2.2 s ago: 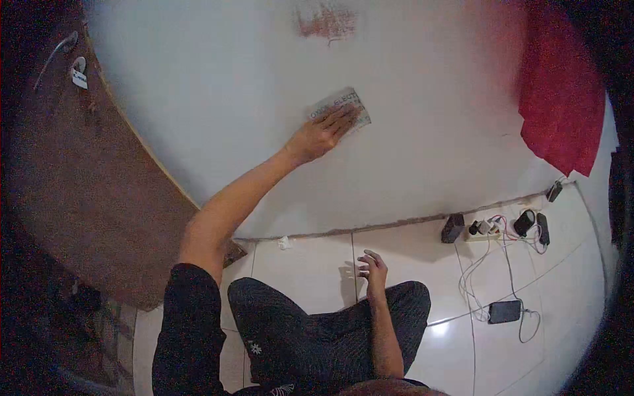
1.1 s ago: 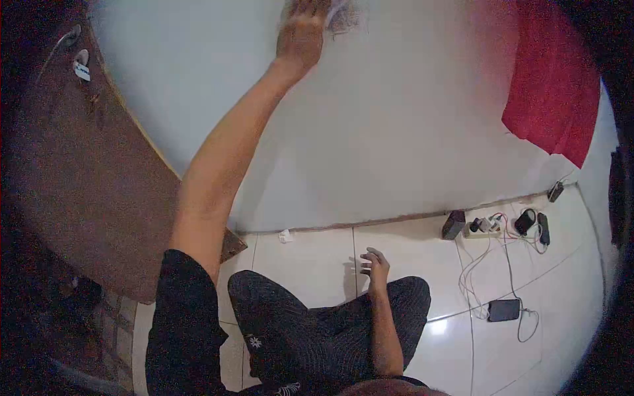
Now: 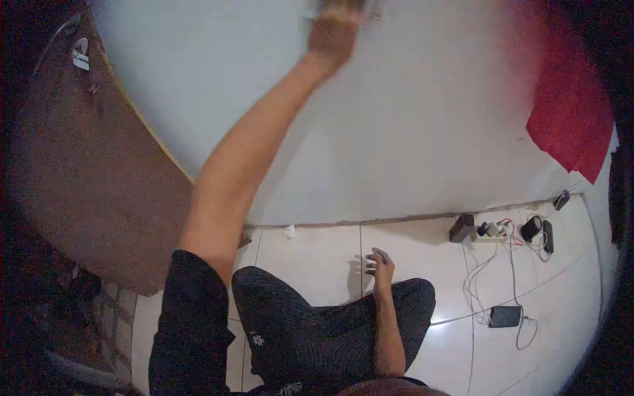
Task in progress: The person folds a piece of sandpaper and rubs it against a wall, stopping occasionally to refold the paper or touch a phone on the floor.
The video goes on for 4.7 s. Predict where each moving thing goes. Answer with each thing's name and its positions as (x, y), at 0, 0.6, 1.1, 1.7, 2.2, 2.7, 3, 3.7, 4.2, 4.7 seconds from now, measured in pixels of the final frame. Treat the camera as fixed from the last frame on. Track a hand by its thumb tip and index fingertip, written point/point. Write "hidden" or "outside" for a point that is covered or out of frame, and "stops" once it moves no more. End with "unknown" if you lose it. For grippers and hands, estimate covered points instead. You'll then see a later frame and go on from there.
maroon sandpaper with printed backing: (344, 10) outside (364, 64) (363, 11) (361, 83) (351, 9) (364, 87) (346, 3) (365, 76) (358, 13)
left hand: (348, 18)/outside outside (359, 84)/(379, 60) (365, 36)/(382, 6) (361, 105)/(373, 75) (366, 12)/outside (368, 106)/(379, 75) outside (365, 98)/(377, 69) (366, 28)/outside

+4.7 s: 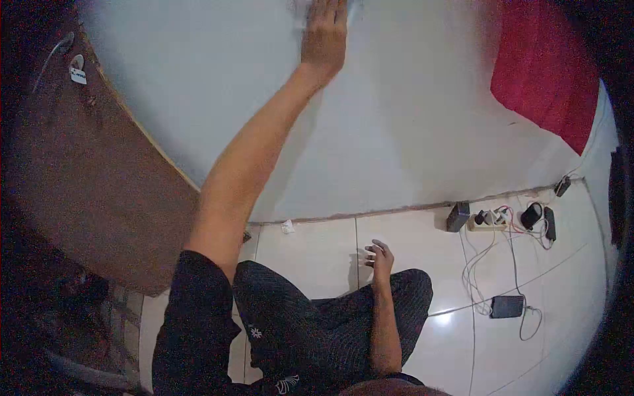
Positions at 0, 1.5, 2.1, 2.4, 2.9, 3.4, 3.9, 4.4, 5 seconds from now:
maroon sandpaper with printed backing: (327, 12) (346, 66) (321, 8) (333, 65) (331, 7) (344, 76) (324, 12) (345, 76) (323, 2)
left hand: (337, 25)/outside (353, 88)/(352, 59) (339, 1)/outside (344, 84)/(349, 56) (352, 14)/outside (354, 96)/(358, 66) (336, 7)/outside (363, 95)/(363, 69) outside

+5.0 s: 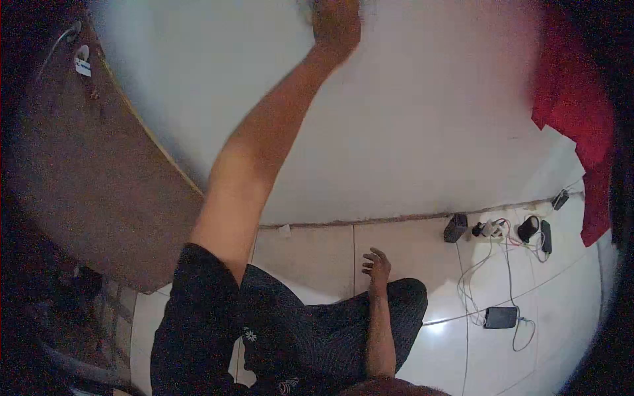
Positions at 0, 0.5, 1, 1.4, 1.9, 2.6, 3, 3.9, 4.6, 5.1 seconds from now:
maroon sandpaper with printed backing: (335, 10) (346, 59) (336, 31) (355, 53) outside (336, 23) (367, 106) (358, 82) (340, 61) (340, 63)
left hand: outside (366, 85)/(366, 55) (341, 53)/(344, 25) (349, 64)/(364, 38) (321, 11)/outside (335, 37)/(346, 15) (358, 114)/(376, 100) (348, 94)/(368, 75) (338, 73)/(348, 49) (330, 74)/(347, 56)

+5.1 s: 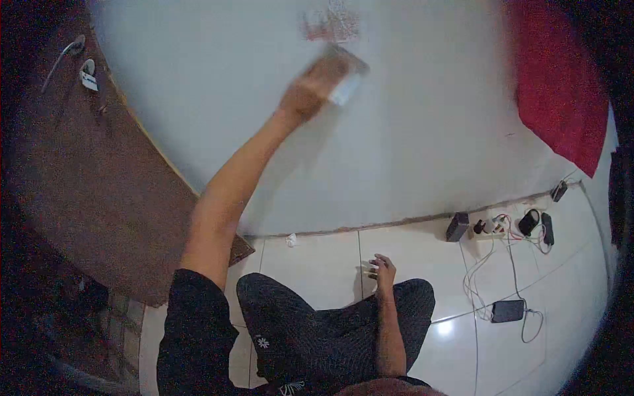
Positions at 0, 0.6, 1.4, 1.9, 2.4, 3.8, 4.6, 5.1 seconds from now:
maroon sandpaper with printed backing: (338, 74) (342, 258) (336, 268) (336, 268) (336, 268) (340, 269) (344, 265) (344, 264)
left hand: (329, 85)/(345, 67) (343, 252)/(342, 249) (331, 260)/(334, 267) (327, 255)/(335, 261) (330, 256)/(337, 262) (334, 268)/(332, 263) (334, 263)/(339, 263) (336, 263)/(340, 265)
right hand: (378, 256)/(375, 252) (375, 258)/(372, 253) (353, 262)/(354, 261) (354, 260)/(354, 258) (352, 257)/(354, 252) (351, 259)/(356, 248) (342, 262)/(342, 262) (343, 260)/(343, 260)

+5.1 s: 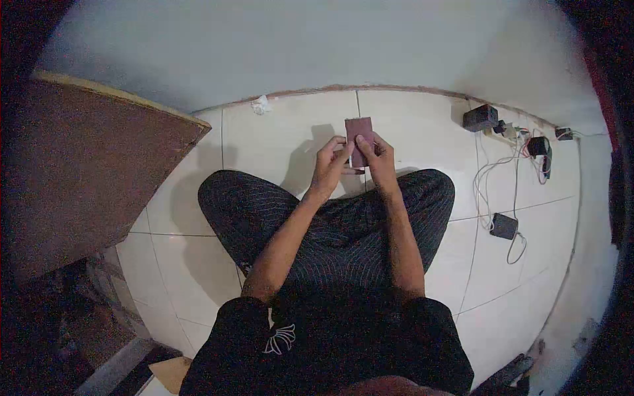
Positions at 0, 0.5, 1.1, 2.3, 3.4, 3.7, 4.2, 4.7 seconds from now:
maroon sandpaper with printed backing: (360, 142) (357, 140) (370, 150) (373, 150) (370, 149) (367, 151) (360, 154) (350, 148)
left hand: (349, 141)/(351, 141) (354, 146)/(353, 136) (369, 161)/(367, 145) (363, 155)/(364, 145) (368, 160)/(370, 151) (363, 155)/(365, 149) (361, 154)/(359, 153) (351, 147)/(349, 152)
right hand: (359, 136)/(355, 134) (359, 136)/(353, 133) (376, 131)/(372, 127) (376, 130)/(370, 128) (377, 128)/(363, 131) (379, 127)/(370, 127) (366, 133)/(362, 132) (365, 135)/(360, 131)

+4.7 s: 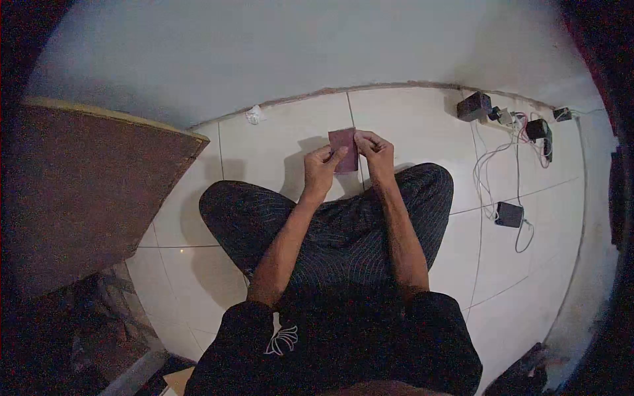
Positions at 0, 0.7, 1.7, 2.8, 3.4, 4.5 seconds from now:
left hand: (344, 148)/(343, 153) (344, 142)/(343, 138) (330, 146)/(332, 145) (299, 103)/(325, 108) (320, 114)/(333, 117) (334, 135)/(334, 129)

